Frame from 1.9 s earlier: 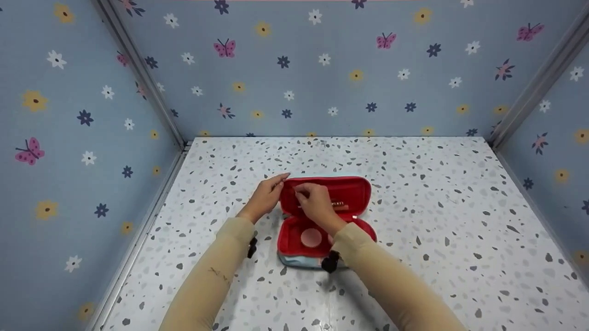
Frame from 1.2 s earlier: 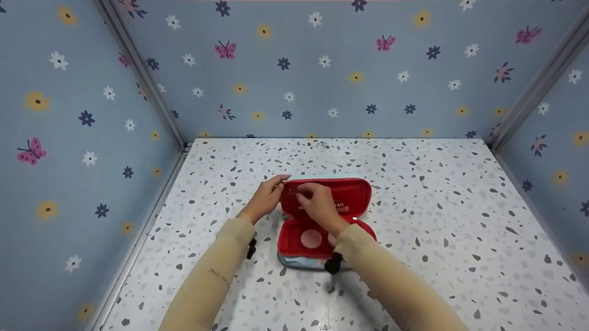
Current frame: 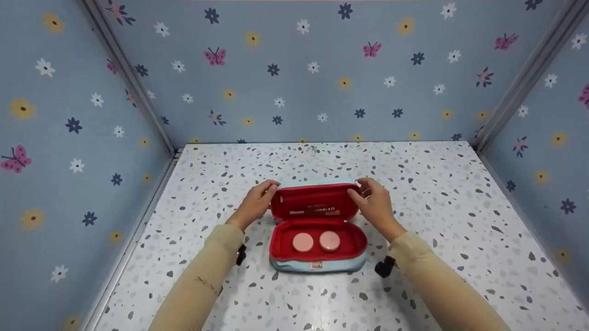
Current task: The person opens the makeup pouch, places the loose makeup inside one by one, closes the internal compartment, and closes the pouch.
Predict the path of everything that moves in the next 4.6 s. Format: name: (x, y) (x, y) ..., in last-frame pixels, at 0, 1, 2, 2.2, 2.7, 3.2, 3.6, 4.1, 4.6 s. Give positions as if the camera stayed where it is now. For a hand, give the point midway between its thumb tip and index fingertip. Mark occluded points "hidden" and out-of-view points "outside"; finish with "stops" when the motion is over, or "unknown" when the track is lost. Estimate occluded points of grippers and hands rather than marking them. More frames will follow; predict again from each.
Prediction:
left hand: (273, 181) (275, 203) (281, 210) (281, 214) (281, 219) (287, 215) (302, 215) (316, 220) (312, 229)
right hand: (346, 181) (347, 196) (349, 209) (350, 215) (350, 227) (351, 214) (353, 199) (349, 199) (348, 202)

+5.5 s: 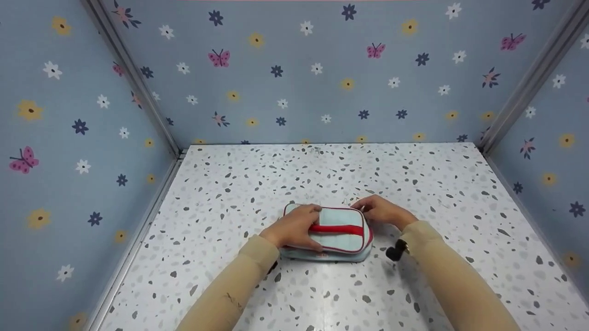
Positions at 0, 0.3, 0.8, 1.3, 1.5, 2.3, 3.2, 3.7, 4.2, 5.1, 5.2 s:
left hand: (312, 234) (314, 233) (323, 228) (323, 225) (324, 225) stops
right hand: (349, 210) (348, 211) (353, 212) (363, 213) (367, 216) (373, 227) (360, 246) (346, 251) (340, 252) (340, 223) (339, 225)

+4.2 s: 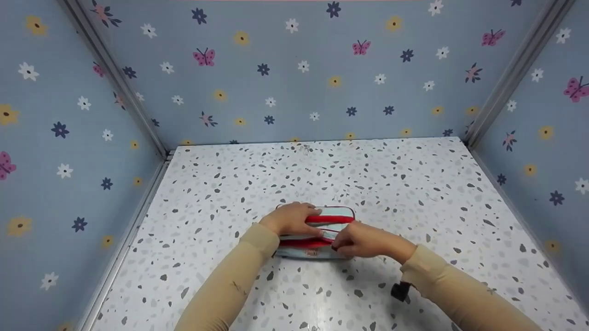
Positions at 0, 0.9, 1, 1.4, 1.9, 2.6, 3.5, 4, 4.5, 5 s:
light blue makeup pouch with red lining and handle: (319, 233) (318, 232) (318, 232) (318, 231) (318, 224) (318, 219) stops
left hand: (316, 218) (317, 218) (316, 218) (316, 217) (313, 205) (328, 223) (329, 230) (325, 228) (326, 228) (324, 234)
right hand: (331, 248) (331, 220) (330, 222) (329, 223) (332, 211) (333, 208) (333, 208) (333, 208) (334, 211) (334, 215)

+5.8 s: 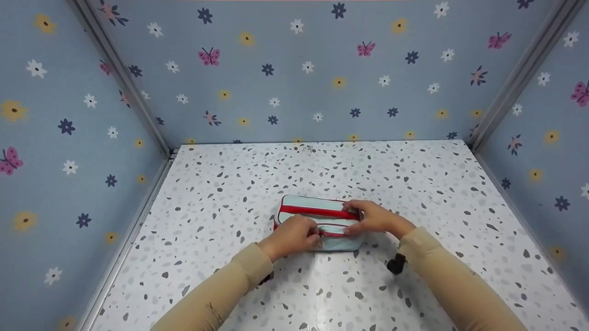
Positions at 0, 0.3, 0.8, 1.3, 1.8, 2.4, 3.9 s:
left hand: (311, 234) (304, 233) (290, 233) (274, 230) (258, 223) (258, 214) (273, 194)

